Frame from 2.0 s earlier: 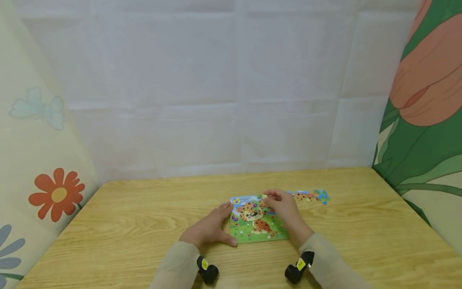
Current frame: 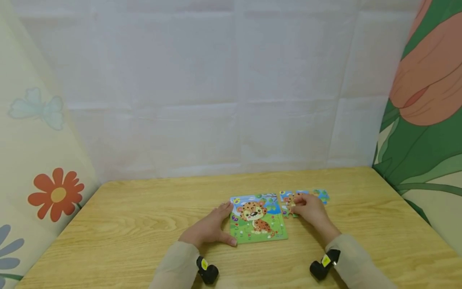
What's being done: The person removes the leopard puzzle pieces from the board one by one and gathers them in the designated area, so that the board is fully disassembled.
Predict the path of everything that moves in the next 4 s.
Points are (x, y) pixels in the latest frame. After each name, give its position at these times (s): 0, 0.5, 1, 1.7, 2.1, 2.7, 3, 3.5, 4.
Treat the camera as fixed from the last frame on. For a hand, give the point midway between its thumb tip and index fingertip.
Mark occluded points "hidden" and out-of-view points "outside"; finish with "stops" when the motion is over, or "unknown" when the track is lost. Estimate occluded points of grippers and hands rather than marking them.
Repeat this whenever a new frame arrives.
right hand: (278, 205) (277, 206) (279, 196) (270, 196) (259, 202) (245, 209) (239, 211) stops

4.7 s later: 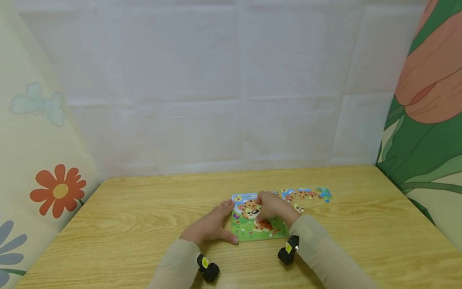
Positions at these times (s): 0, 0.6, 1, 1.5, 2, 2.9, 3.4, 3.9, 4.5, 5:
puzzle piece with leopard nose: (257, 212) (257, 211) (257, 210) (257, 208) (262, 202) (277, 197) (290, 198) (301, 200) (310, 205) (310, 208)
right hand: (241, 211) (241, 209) (242, 209) (242, 205) (247, 198) (263, 191) (275, 191) (286, 192) (294, 198) (295, 202)

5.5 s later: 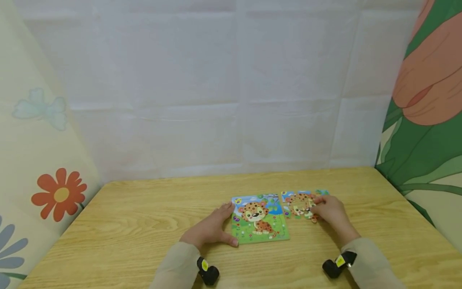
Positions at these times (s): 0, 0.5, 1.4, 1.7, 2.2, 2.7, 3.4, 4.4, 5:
right hand: (297, 206) (296, 206) (294, 193) (290, 193) (278, 195) (264, 205) (252, 215) stops

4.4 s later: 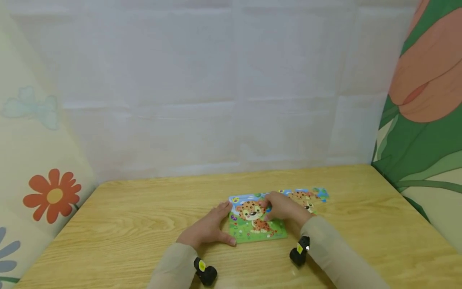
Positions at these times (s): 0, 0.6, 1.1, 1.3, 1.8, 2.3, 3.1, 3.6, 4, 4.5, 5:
blue and green puzzle piece: (269, 211) (269, 211) (269, 211) (269, 211) (272, 209) (274, 206) (290, 205) (300, 204) (306, 201) (319, 201) (328, 204)
right hand: (249, 213) (248, 213) (248, 211) (248, 211) (247, 208) (252, 201) (268, 196) (279, 194) (288, 192) (300, 193) (307, 195)

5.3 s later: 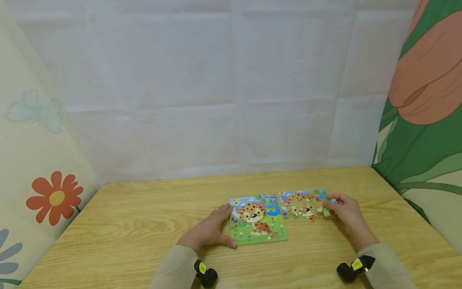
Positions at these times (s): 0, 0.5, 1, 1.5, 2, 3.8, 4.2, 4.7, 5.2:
right hand: (309, 199) (308, 202) (310, 204) (311, 206) (311, 205) (285, 195) (270, 198) (244, 211) (228, 221)

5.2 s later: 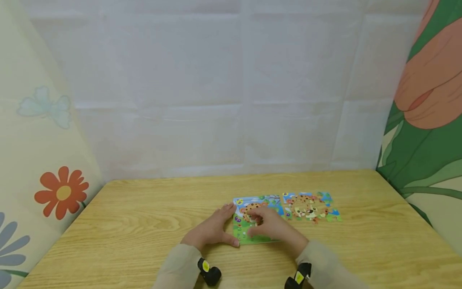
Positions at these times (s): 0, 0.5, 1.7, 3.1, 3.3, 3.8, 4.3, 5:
green grass corner puzzle piece: (245, 230) (245, 230) (245, 230) (247, 227) (247, 226) (251, 224) (263, 221) (283, 223)
right hand: (231, 220) (229, 225) (230, 227) (229, 226) (231, 221) (238, 213) (250, 210) (269, 212)

